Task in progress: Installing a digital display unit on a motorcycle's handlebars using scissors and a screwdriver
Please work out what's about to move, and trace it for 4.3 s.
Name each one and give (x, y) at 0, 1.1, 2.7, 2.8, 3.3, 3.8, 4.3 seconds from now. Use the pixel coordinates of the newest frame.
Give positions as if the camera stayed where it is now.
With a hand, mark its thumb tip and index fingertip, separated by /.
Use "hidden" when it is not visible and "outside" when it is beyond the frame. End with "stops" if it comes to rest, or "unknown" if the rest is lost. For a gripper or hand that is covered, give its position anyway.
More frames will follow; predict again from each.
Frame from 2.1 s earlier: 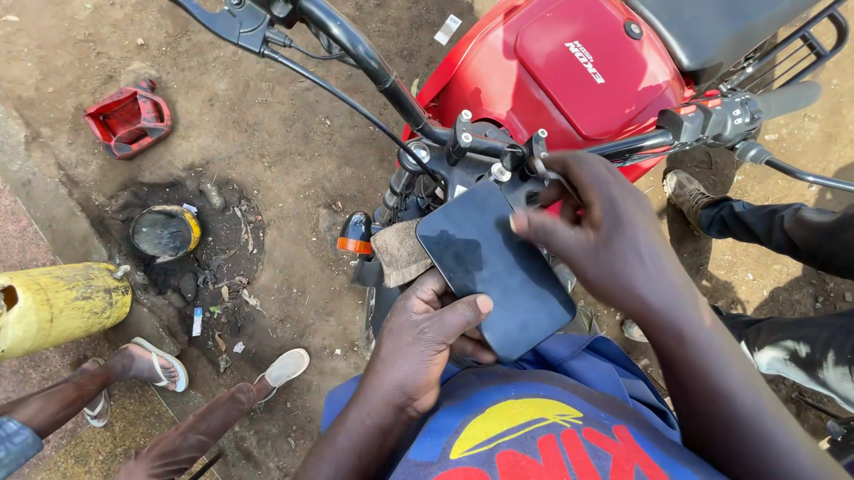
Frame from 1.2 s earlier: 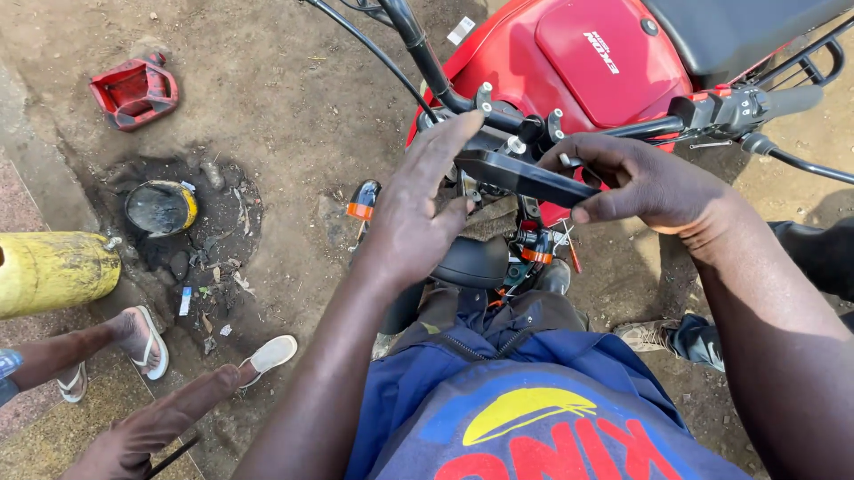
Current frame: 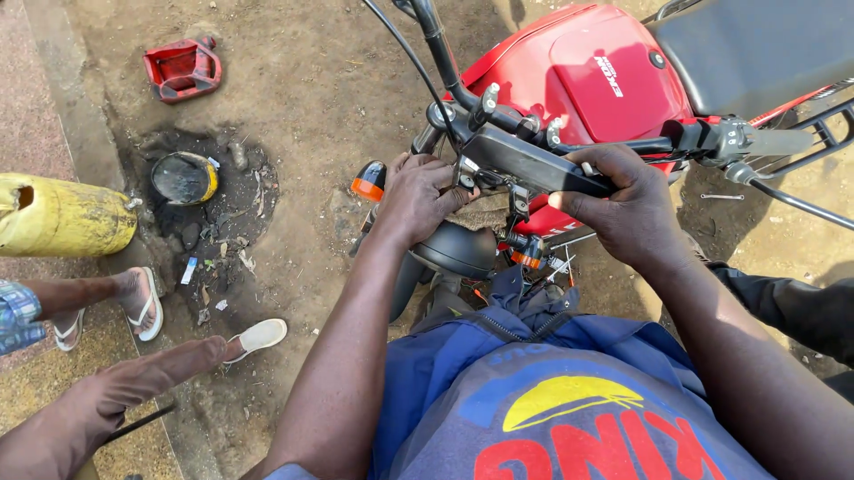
black digital display unit: (536, 163) (510, 185) hidden hidden hidden (515, 192) (518, 194)
small silver metal socket: (587, 168) hidden hidden hidden hidden (658, 285) (579, 224)
left hand: (471, 191)/(462, 187) (456, 186)/(455, 163) unknown
right hand: (557, 201)/(569, 161) (513, 206)/(527, 174) unknown

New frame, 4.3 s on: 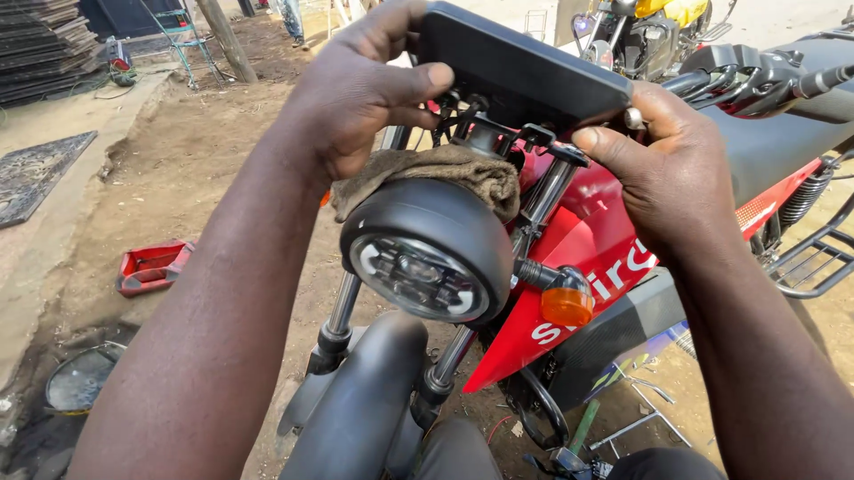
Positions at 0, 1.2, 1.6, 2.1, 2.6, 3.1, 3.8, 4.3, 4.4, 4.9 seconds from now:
small silver metal socket: (634, 119) (613, 141) stops
left hand: (446, 80)/(455, 22) (540, 155)/(528, 163) (557, 144)/(552, 157) (547, 136)/(553, 152) (554, 133)/(557, 147) (552, 130)/(552, 142) (556, 136)/(558, 156) (562, 136)/(571, 153) (562, 137)/(571, 152) (565, 134)/(568, 147)
right hand: (577, 136)/(581, 103) (568, 152)/(567, 113) (568, 150)/(560, 99) (567, 154)/(557, 100) (572, 149)/(558, 95) (575, 146)/(558, 104) (576, 149)/(560, 98) (570, 150)/(557, 107) (569, 150)/(555, 107) (569, 150)/(556, 115)

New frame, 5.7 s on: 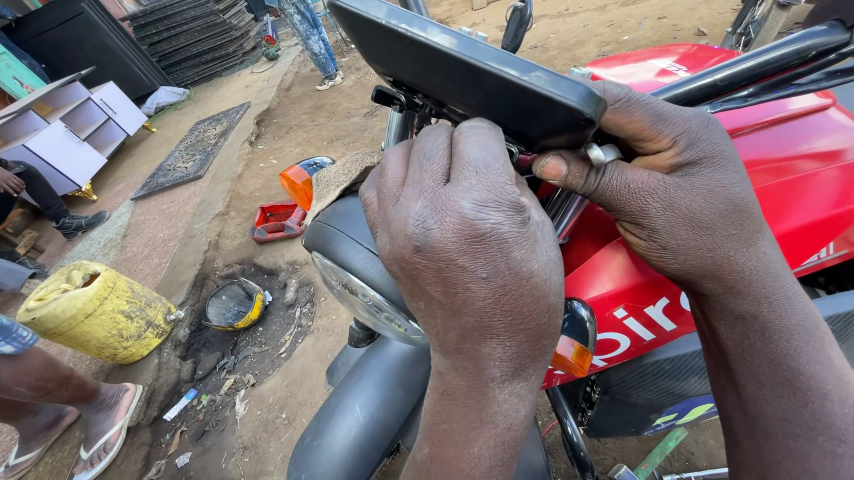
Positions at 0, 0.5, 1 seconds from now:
left hand: (497, 167)/(498, 171) (485, 161)/(488, 177) (478, 166)/(485, 186)

